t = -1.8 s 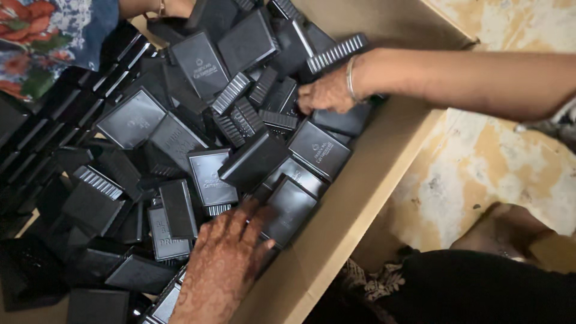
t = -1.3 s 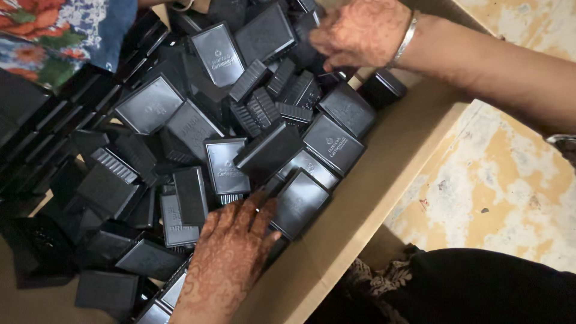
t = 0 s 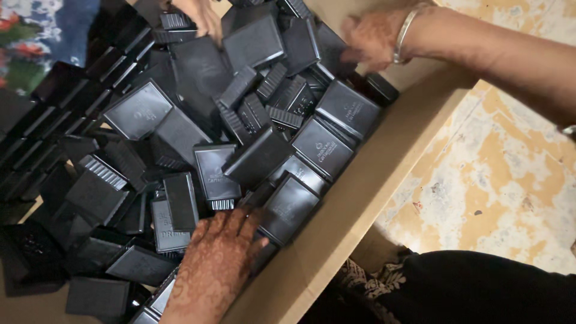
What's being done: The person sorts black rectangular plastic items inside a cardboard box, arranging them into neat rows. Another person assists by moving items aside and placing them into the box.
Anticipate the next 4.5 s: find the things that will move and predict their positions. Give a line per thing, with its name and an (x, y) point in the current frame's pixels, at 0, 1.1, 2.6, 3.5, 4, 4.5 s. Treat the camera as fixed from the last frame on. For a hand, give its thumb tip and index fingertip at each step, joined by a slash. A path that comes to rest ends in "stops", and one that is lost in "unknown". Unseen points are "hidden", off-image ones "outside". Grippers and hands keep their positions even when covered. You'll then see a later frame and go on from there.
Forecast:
black plastic case: (333, 48) (341, 47) (351, 70) (367, 88) (372, 92) hidden
left hand: (263, 244)/(258, 210) (258, 243)/(252, 217) (253, 250)/(247, 215) (250, 249)/(249, 216) stops
right hand: (346, 83)/(350, 64) (386, 94)/(377, 77) (363, 58)/(358, 51) (369, 81)/(370, 81) (361, 82)/(359, 78) (373, 88)/(359, 77)

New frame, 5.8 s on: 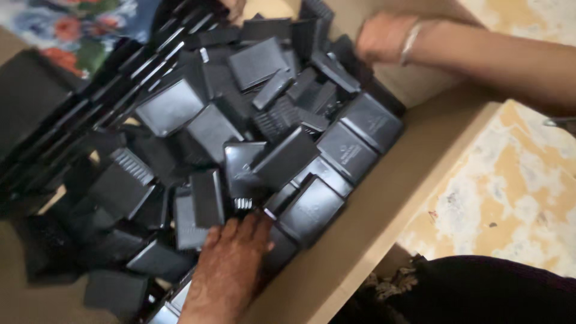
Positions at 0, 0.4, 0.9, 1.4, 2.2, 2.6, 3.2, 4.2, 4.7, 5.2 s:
black plastic case: hidden hidden hidden hidden hidden hidden hidden (332, 58) (315, 33) (177, 170)
black plastic case: hidden hidden hidden hidden (379, 70) (393, 92) (394, 88) (394, 88) (394, 88) hidden
left hand: (266, 248)/(266, 217) (275, 237)/(271, 210) (286, 224)/(278, 198) (294, 215)/(286, 189) (294, 211)/(284, 188) (295, 216)/(286, 191) (290, 226)/(278, 198) (289, 231)/(274, 200) (284, 231)/(271, 199) (217, 180)/(132, 136)
right hand: (376, 64)/(371, 59) (363, 70)/(323, 37) (357, 67)/(323, 44) (365, 71)/(323, 36) (419, 70)/(370, 36) (383, 82)/(367, 81) (342, 84)/(295, 23) (365, 72)/(349, 53) (340, 50)/(315, 3) (235, 174)/(174, 104)

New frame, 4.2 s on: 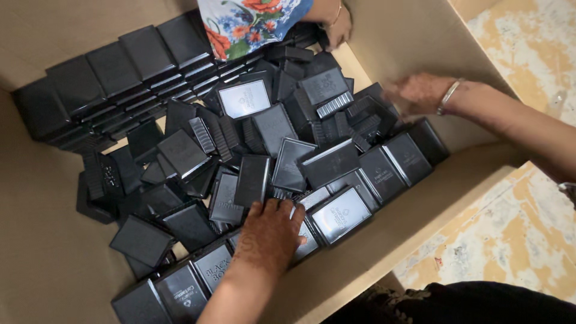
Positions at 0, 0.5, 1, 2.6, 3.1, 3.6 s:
black plastic case: (373, 103) (367, 79) (251, 149) (138, 253) (132, 263) (132, 263)
black plastic case: hidden hidden hidden (157, 195) (165, 190) (150, 160)
left hand: (303, 241)/(296, 209) (299, 239)/(294, 208) (281, 166)/(224, 112) unknown
right hand: (400, 122)/(389, 103) (386, 98)/(374, 56) (289, 168)/(263, 98) (209, 232)/(205, 221) (208, 223)/(172, 227) (176, 182)/(161, 156)

